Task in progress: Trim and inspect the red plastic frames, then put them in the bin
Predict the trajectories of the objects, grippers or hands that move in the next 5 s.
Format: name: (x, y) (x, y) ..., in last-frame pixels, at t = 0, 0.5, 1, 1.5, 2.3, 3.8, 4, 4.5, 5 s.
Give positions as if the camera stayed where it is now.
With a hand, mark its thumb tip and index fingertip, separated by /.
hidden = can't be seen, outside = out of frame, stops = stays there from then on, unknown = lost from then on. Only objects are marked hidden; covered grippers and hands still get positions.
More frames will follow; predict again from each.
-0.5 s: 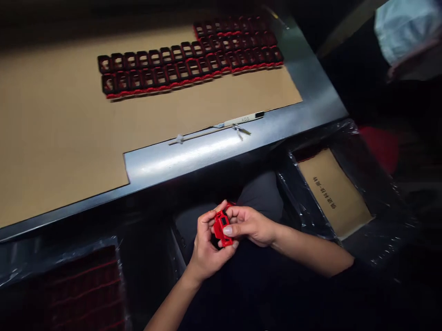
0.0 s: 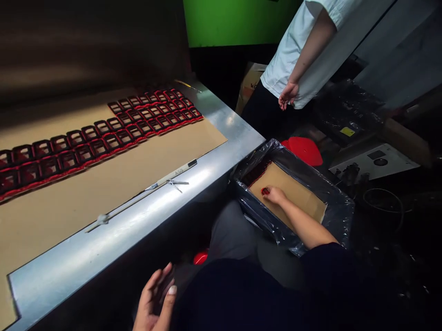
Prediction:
red and black plastic frame: (265, 191) (254, 192) hidden hidden hidden hidden hidden hidden hidden
red and black plastic frame: (197, 115) (197, 115) (197, 115) (201, 133) (164, 310) (179, 303) (180, 302) (182, 307) (181, 314)
red and black plastic frame: (191, 117) (191, 117) (191, 117) (202, 137) outside outside outside outside outside
right hand: (261, 189)/(262, 186) (251, 196)/(252, 192) (217, 148)/(212, 143) (198, 145)/(200, 143) (150, 310)/(135, 307) (171, 327)/(182, 307) (176, 324)/(178, 315) (185, 315)/(181, 320) (187, 306)/(175, 319)

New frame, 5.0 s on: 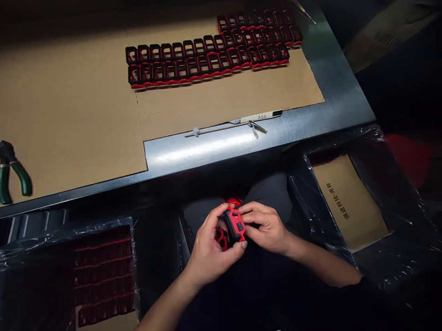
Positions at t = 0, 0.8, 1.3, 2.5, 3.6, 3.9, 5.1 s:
left hand: (240, 238)/(229, 206) (234, 235)/(230, 204) (235, 233)/(224, 201) (233, 236)/(221, 211) (239, 239)/(233, 204) (247, 241)/(234, 204) (236, 242)/(231, 209)
right hand: (241, 223)/(233, 226) (241, 220)/(237, 218) (241, 222)/(240, 221) (244, 237)/(241, 221) (241, 230)/(245, 228) (239, 229)/(238, 235) (262, 225)/(254, 217)

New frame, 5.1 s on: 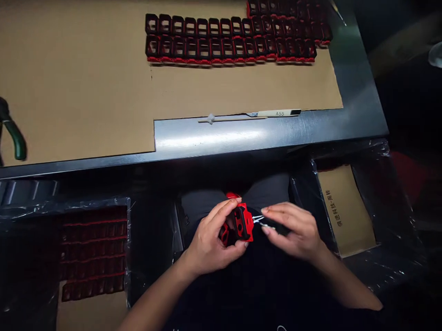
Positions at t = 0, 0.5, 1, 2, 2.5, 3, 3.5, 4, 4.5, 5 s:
red and black plastic frame: (242, 223) (245, 226) (245, 224) (226, 227) (229, 227) (235, 224) (234, 224) (232, 230) (235, 235) (235, 237)
red and black plastic frame: (225, 234) (227, 234) (227, 234) (216, 240) (217, 236) (222, 233) (223, 232) (222, 238) stops
small dark-handled cutters: (267, 222) (268, 233) (267, 233) (266, 184) hidden hidden hidden hidden hidden hidden
left hand: (239, 235)/(240, 202) (242, 238)/(245, 205) (242, 237)/(244, 203) (235, 249)/(225, 207) (237, 243)/(224, 211) (237, 238)/(230, 210) (234, 237)/(231, 201) (238, 241)/(230, 210) (235, 242)/(233, 217) (236, 245)/(234, 220)
right hand: (268, 222)/(262, 213) (258, 241)/(258, 241) (257, 242)/(255, 242) (263, 188)/(263, 182) (252, 191)/(249, 189) (238, 228)/(236, 227) (238, 227)/(238, 226) (239, 230)/(237, 232) (239, 231)/(237, 235) (241, 234)/(236, 236)

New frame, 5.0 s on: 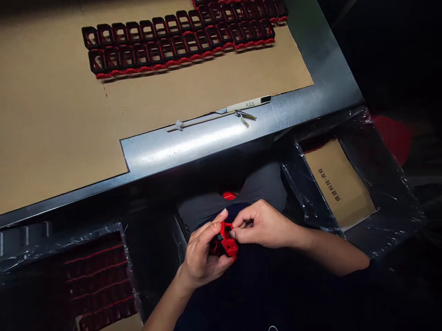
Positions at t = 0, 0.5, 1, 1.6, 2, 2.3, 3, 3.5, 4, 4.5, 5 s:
red and black plastic frame: (228, 240) (229, 243) (228, 246) (227, 248) (226, 247) (226, 249) (227, 247) (227, 247) (228, 250) (231, 249) (221, 250)
red and black plastic frame: (215, 246) (215, 249) (215, 252) (215, 254) (214, 253) (213, 255) (214, 252) (214, 252) (215, 253) (215, 251) (210, 257)
left hand: (232, 246)/(219, 225) (233, 247)/(220, 225) (235, 251)/(218, 228) (236, 253)/(217, 231) (235, 251)/(216, 232) (234, 254)/(214, 233) (235, 253)/(212, 230) (238, 253)/(215, 227) (241, 256)/(219, 227) (242, 255)/(225, 224) (234, 268)/(215, 221)
right hand: (233, 235)/(229, 238) (235, 239)/(231, 243) (231, 239)/(231, 244) (232, 242)/(229, 247) (230, 241)/(230, 246) (230, 243)/(226, 246) (228, 217)/(240, 237) (230, 245)/(232, 244) (233, 242)/(235, 238) (235, 237)/(234, 238) (235, 206)/(243, 222)

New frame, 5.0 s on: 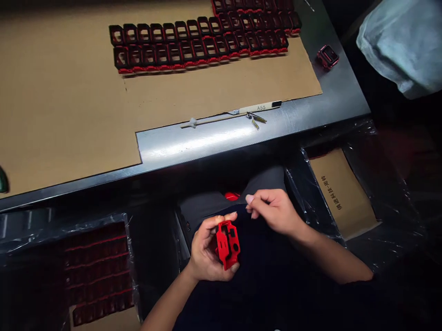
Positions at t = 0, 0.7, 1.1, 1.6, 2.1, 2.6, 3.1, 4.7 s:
red and black plastic frame: (228, 244) (221, 232) (224, 227) (226, 225) (226, 223) (170, 236) outside (79, 310)
red and black plastic frame: (217, 250) hidden hidden hidden (218, 239) (168, 270) hidden hidden
left hand: (239, 263)/(223, 215) (229, 260)/(221, 213) (236, 251)/(219, 210) (238, 243)/(219, 207) (231, 244)/(216, 205) (148, 255)/(163, 227) outside (77, 314)/(71, 321)
right hand: (242, 203)/(248, 219) (221, 245)/(234, 237) (228, 239)/(233, 230) (231, 228)/(233, 228) (230, 232)/(232, 225) (210, 225)/(219, 228) (210, 218)/(218, 215) (199, 224)/(212, 221)

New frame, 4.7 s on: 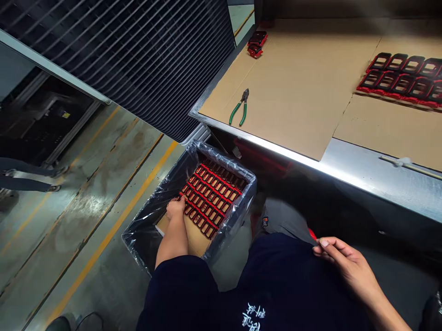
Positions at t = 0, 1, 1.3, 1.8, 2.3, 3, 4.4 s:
red and black plastic frame: hidden (422, 275) (423, 307) (411, 294) (408, 286) (405, 281) (421, 294)
left hand: (182, 198)/(177, 198) (419, 292)/(414, 259) (404, 322)/(439, 296) (383, 296)/(436, 287) (374, 288)/(418, 266) (374, 280)/(385, 259) (384, 292)/(434, 260)
right hand: (322, 240)/(316, 244) (417, 260)/(388, 248) (415, 290)/(401, 277) (420, 290)/(411, 284) outside/(410, 297) (425, 305)/(414, 297) outside/(420, 287)

